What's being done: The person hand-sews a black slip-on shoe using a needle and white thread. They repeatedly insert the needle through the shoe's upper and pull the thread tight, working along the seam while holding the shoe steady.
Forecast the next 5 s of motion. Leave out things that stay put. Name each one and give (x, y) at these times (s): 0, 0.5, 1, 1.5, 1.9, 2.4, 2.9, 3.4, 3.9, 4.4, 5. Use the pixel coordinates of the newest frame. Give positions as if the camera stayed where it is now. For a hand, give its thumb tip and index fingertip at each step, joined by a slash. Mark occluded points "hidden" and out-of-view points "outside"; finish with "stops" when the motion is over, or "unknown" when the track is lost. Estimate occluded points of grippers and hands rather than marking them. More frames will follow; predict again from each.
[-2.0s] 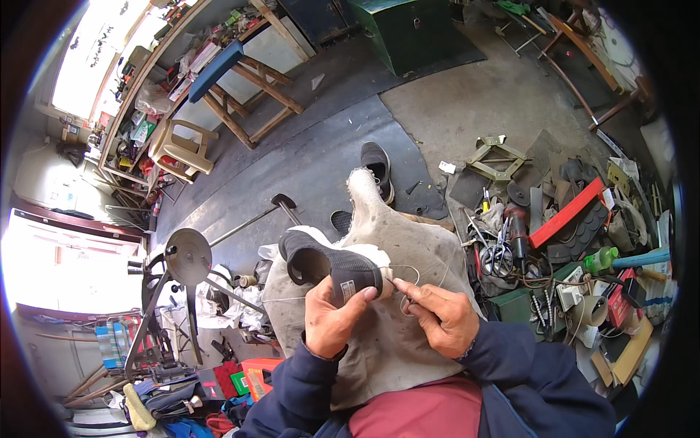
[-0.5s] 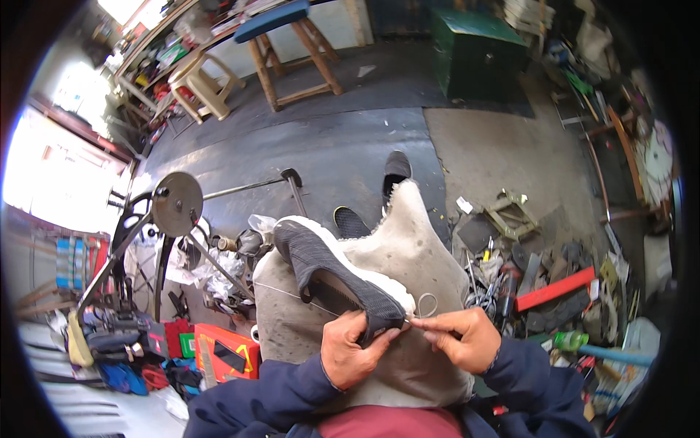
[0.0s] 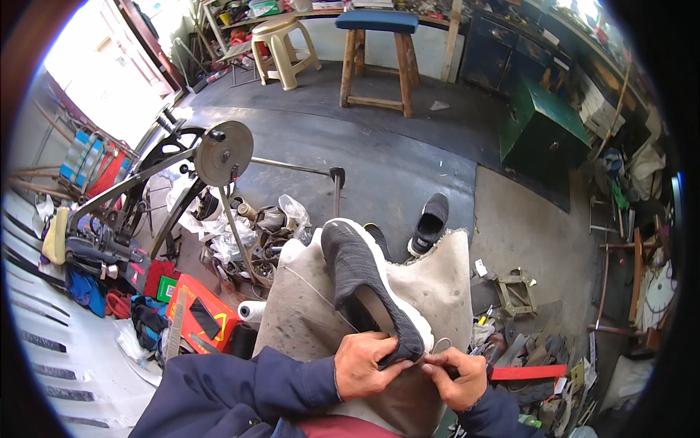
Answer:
black slip-on shoe with white sole: (374, 290) (378, 292) (382, 288) (376, 294) (376, 291) (375, 297) (376, 296) (375, 301) (374, 302) (388, 305) (385, 304)
sewing awl needle: (440, 369) (456, 367) (455, 367) (446, 364) (443, 360) (459, 367) (470, 368) (431, 355) (429, 355) (421, 377) (418, 368)
white thread: (442, 343) (319, 288) (276, 314) (294, 309) (289, 304) (441, 354) (446, 359) (433, 348) (451, 354) (441, 355) (435, 351)
left hand: (408, 365)/(407, 351) (401, 357)/(398, 345) (372, 373)/(368, 374) (399, 347)/(397, 345) (394, 349)/(401, 346) (391, 348)/(409, 343) (394, 343)/(404, 336) (371, 332)/(377, 329) (321, 354)/(322, 374) (407, 363)/(422, 363) (409, 352)/(412, 347)
right hand: (425, 369)/(429, 362) (443, 371)/(445, 365) (442, 367)/(446, 361) (439, 362)/(442, 357) (422, 360)/(442, 357) (441, 364)/(457, 371) (519, 367)/(494, 385) (396, 357)/(430, 353) (407, 356)/(427, 356) (431, 372)/(414, 367) (419, 375)/(417, 364)

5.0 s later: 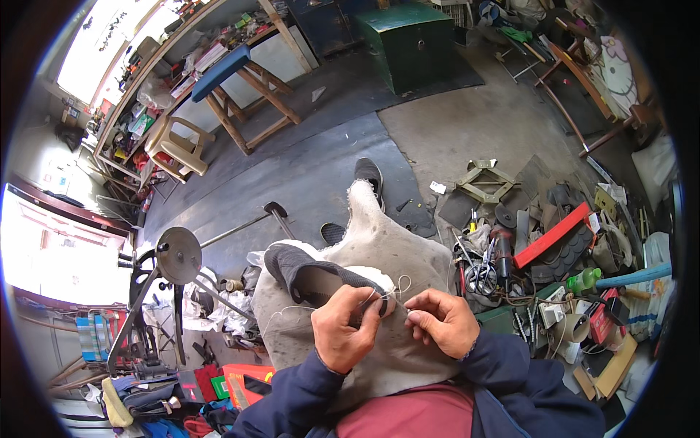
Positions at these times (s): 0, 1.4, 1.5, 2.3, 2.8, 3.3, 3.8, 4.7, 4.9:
black slip-on shoe with white sole: (323, 279) (317, 279) (318, 277) (323, 285) (325, 285) (330, 287) (345, 294) (357, 282) (355, 284)
sewing awl needle: (407, 311) (409, 293) (412, 293) (403, 304) (398, 304) (404, 307) (428, 318) (432, 300) (458, 283)
white thread: (400, 287) (389, 297) (390, 300) (310, 317) (410, 289) (419, 297) (442, 312) (449, 280) (429, 293)
left hand: (376, 303)/(373, 297) (344, 290)/(357, 284) (333, 291)/(348, 285) (223, 304)/(233, 301) (257, 327)/(242, 312) (375, 332)/(377, 316) (391, 339)/(394, 328) (396, 316)/(393, 311) (396, 318)/(391, 314)
right hand: (411, 316)/(404, 307) (406, 282)/(413, 279) (379, 316)/(408, 290) (378, 319)/(406, 309) (372, 320)/(398, 303) (381, 321)/(403, 305) (398, 327)/(426, 317) (415, 299)/(427, 292) (442, 284)/(449, 282)

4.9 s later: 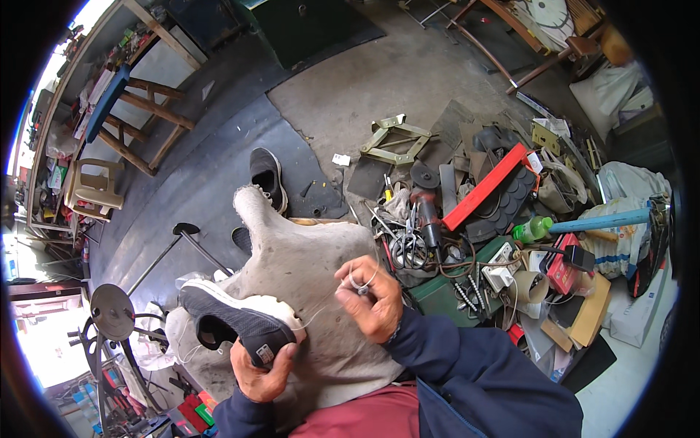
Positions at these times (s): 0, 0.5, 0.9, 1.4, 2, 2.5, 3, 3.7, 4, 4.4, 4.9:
sewing awl needle: (359, 289) (401, 305) (357, 284) (284, 328) hidden hidden hidden hidden hidden hidden hidden
braided metal hose: hidden hidden hidden hidden hidden hidden hidden (409, 241) (428, 237) (472, 274) (486, 287)
left hand: (293, 345)/(290, 340) (278, 352)/(276, 350) (280, 349)/(278, 343) (278, 350)/(273, 340) (285, 352)/(278, 340) (292, 354)/(282, 334) (292, 353)/(278, 326) (290, 349)/(283, 332) (290, 349)/(280, 326) (284, 349)/(282, 339) (282, 348)/(276, 340)
right hand: (339, 294)/(347, 289) (398, 311)/(404, 306) (354, 300)/(345, 277) (285, 331)/(275, 318) (383, 263)/(381, 256) (382, 252)/(380, 251) (379, 244)/(380, 240) (419, 235)/(418, 230) (451, 233)/(451, 226) (494, 275)/(497, 267) (496, 306)/(497, 300)

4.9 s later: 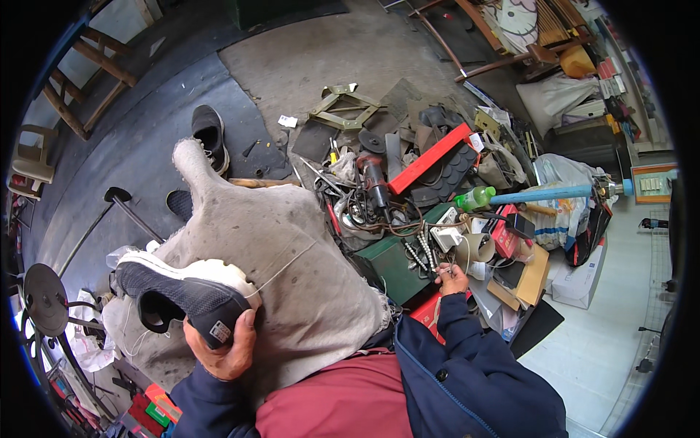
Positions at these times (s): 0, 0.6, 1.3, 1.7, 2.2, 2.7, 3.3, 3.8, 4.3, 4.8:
sewing awl needle: hidden hidden (347, 272) (268, 297) (273, 298) (277, 299) (277, 295) (277, 296) (284, 292) (288, 289)
left hand: (247, 313)/(239, 303) (245, 314)/(240, 299) (241, 312)/(228, 291) (242, 310)/(237, 297) (243, 311)/(237, 299) (239, 310)/(227, 293) (245, 308)/(239, 296) (246, 307)/(240, 296) (251, 307)/(246, 295) (254, 305)/(253, 299)
right hand: (440, 270)/(441, 264) (442, 278)/(450, 267) (338, 279)/(327, 257) (269, 307)/(257, 288) (271, 310)/(260, 292) (269, 308)/(258, 289) (272, 307)/(262, 289) (273, 302)/(262, 289) (275, 299)/(265, 288) (278, 298)/(269, 288)

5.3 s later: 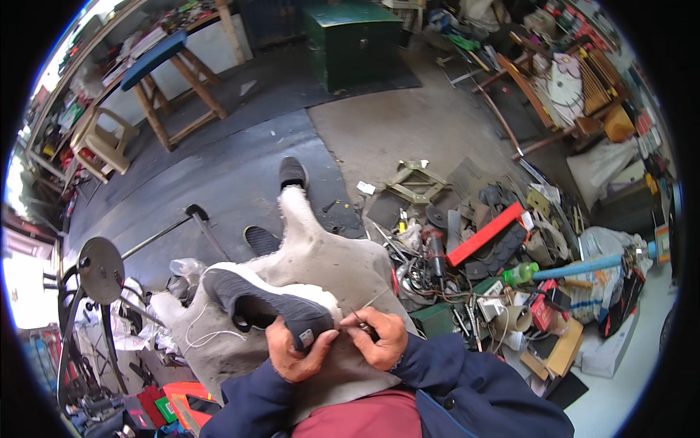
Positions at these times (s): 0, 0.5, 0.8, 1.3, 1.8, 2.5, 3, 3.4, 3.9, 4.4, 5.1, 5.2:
sewing awl needle: (362, 325) (373, 320) (375, 320) (375, 319) (374, 319) (370, 325) (360, 336) (358, 336) (348, 328) (343, 319) (348, 314) (351, 315)
left hand: (333, 331)/(330, 326) (340, 331)/(334, 318) (341, 332)/(333, 317) (342, 331)/(332, 314) (341, 330)/(333, 315) (336, 333)/(332, 319) (316, 326)/(320, 313) (317, 323)/(317, 314) (318, 329)/(315, 318) (320, 325)/(319, 316) (321, 332)/(314, 320) (303, 342)/(304, 323)
right hand: (350, 327)/(345, 321) (359, 325)/(356, 319) (359, 324)/(356, 319) (359, 323)/(357, 318) (359, 324)/(357, 317) (359, 329)/(352, 317) (369, 341)/(353, 322) (365, 341)/(350, 324) (360, 339)/(340, 318) (351, 322)/(333, 314) (342, 322)/(339, 315) (342, 322)/(340, 315)

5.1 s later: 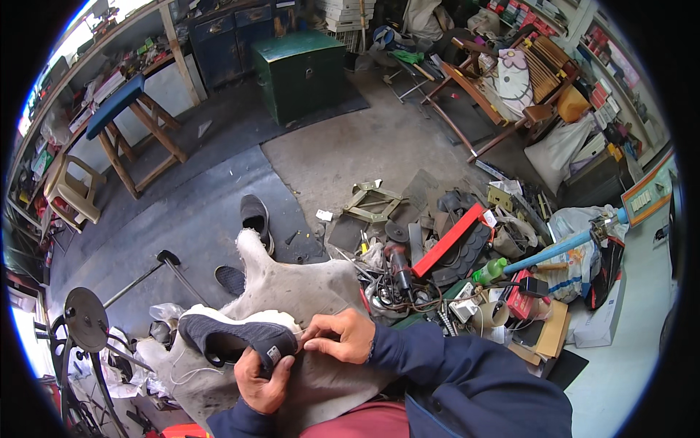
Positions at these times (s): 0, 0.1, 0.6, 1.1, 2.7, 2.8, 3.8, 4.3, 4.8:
sewing awl needle: (315, 337) (318, 338) (315, 333) (315, 334) (314, 335) (314, 336) (321, 324) (313, 346) (322, 326)
white thread: (197, 374) (197, 374) (189, 381) (191, 381) (192, 373) (192, 373) (318, 327) (302, 346) (303, 331)
left hand: (291, 357)/(283, 347) (272, 366)/(274, 350) (252, 357)/(250, 355) (259, 359)/(255, 350) (262, 345)/(269, 338) (264, 347)/(268, 338) (274, 348)/(277, 344) (282, 344)/(283, 325) (273, 346)/(277, 333)
right hand: (311, 346)/(307, 340) (310, 346)/(308, 339) (309, 344)/(308, 335) (310, 345)/(309, 334) (306, 345)/(312, 334) (306, 345)/(312, 334) (305, 343)/(344, 322) (330, 348)/(306, 328) (297, 352)/(321, 330)

